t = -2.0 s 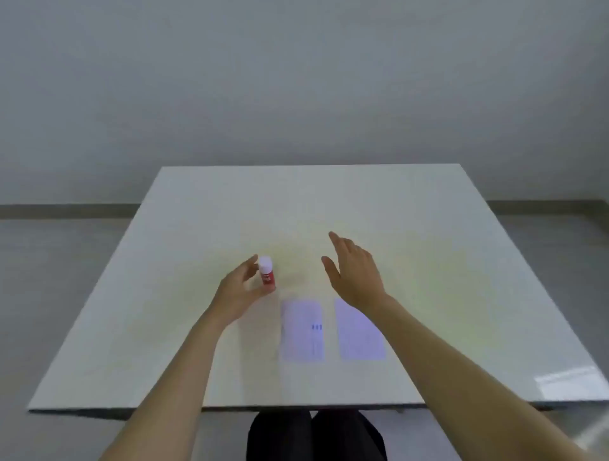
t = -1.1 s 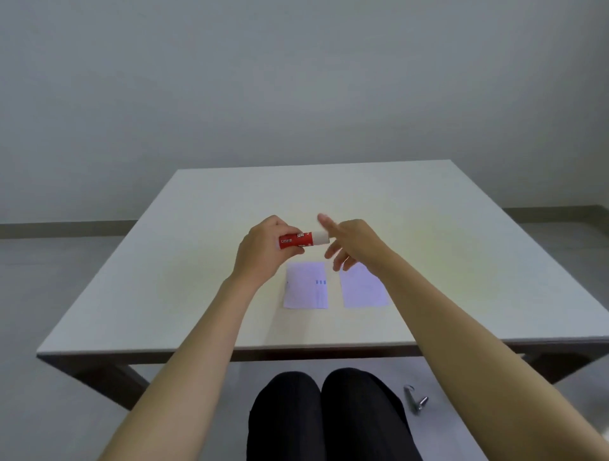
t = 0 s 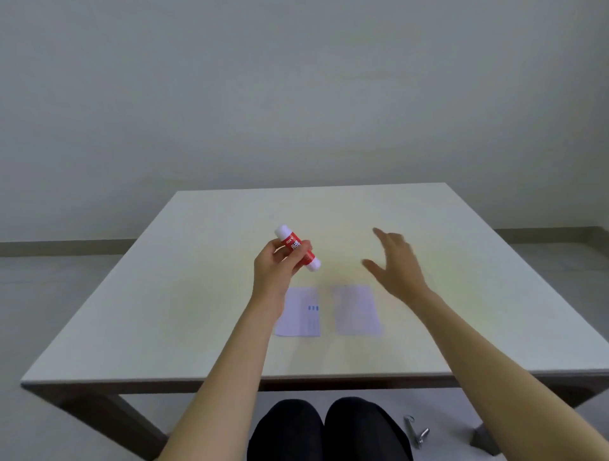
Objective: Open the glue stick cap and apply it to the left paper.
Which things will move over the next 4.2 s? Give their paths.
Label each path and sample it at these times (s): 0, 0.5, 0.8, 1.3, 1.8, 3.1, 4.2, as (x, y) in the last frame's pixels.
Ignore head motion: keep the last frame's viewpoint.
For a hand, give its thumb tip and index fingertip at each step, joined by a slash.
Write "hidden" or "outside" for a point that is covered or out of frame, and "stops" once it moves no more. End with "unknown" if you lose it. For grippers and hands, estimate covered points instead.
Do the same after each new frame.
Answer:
red and white glue stick: (298, 248) (313, 250) (309, 248) (300, 251) (297, 259) (297, 312) (339, 310)
small white glue stick cap: (383, 253) (393, 266) stops
left hand: (305, 245)/(301, 242) (316, 247)/(313, 241) (312, 242)/(312, 238) (300, 247)/(300, 242) (299, 257)/(305, 246) (292, 335)/(286, 282) (292, 334)/(286, 284)
right hand: (365, 261)/(375, 231) (333, 244)/(325, 275) (328, 246)/(321, 271) (318, 249)/(315, 276) (315, 247)/(293, 275) (293, 316)/(294, 318) (339, 307)/(337, 314)

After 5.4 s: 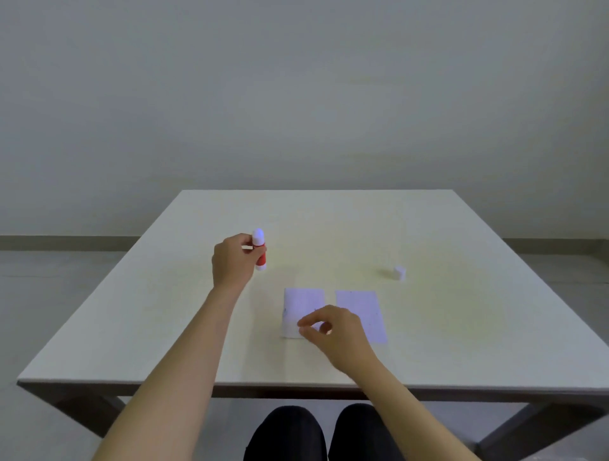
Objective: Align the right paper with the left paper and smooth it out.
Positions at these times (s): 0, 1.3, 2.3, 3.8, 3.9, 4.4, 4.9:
paper slip with printed text: (303, 310) (365, 285) (362, 312) (332, 310) stops
left hand: (262, 237)/(262, 261) (344, 293)/(348, 296) (338, 321)/(343, 327) (323, 325)/(320, 285) stops
right hand: (302, 324)/(298, 323) (394, 302)/(387, 306) (392, 328)/(392, 336) (333, 307)/(343, 279) (319, 316)/(332, 282) (326, 356)/(332, 310) (318, 325)/(332, 287)

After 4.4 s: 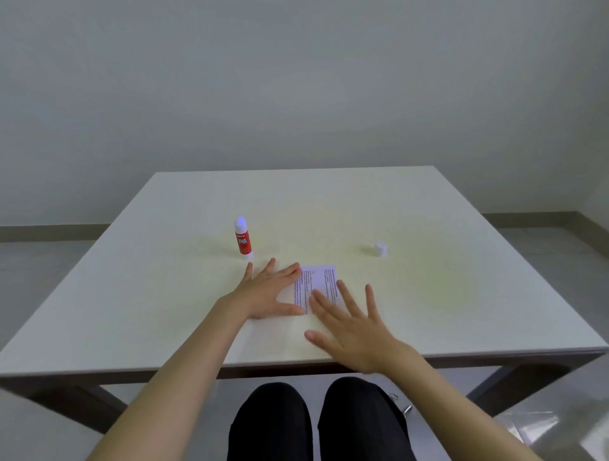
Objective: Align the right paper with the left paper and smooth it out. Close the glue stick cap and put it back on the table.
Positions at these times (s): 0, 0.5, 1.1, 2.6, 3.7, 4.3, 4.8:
red and white glue stick: (244, 240) (244, 240) (244, 240) (281, 242) (286, 251) (273, 257) (289, 257)
small white glue stick cap: (381, 249) (381, 249) (381, 249) (381, 249) (381, 249) (346, 246) (305, 242)
left hand: (305, 308)/(301, 264) (307, 308)/(301, 264) (307, 308)/(301, 264) (280, 236)/(287, 231) (286, 245)/(292, 239) (279, 260)/(280, 244) (294, 259)/(295, 242)
right hand: (307, 333)/(313, 288) (298, 304)/(313, 265) (309, 296)/(321, 259) (300, 251)/(285, 272) (303, 259)/(294, 269) (384, 256)/(373, 238) (310, 245)/(300, 230)

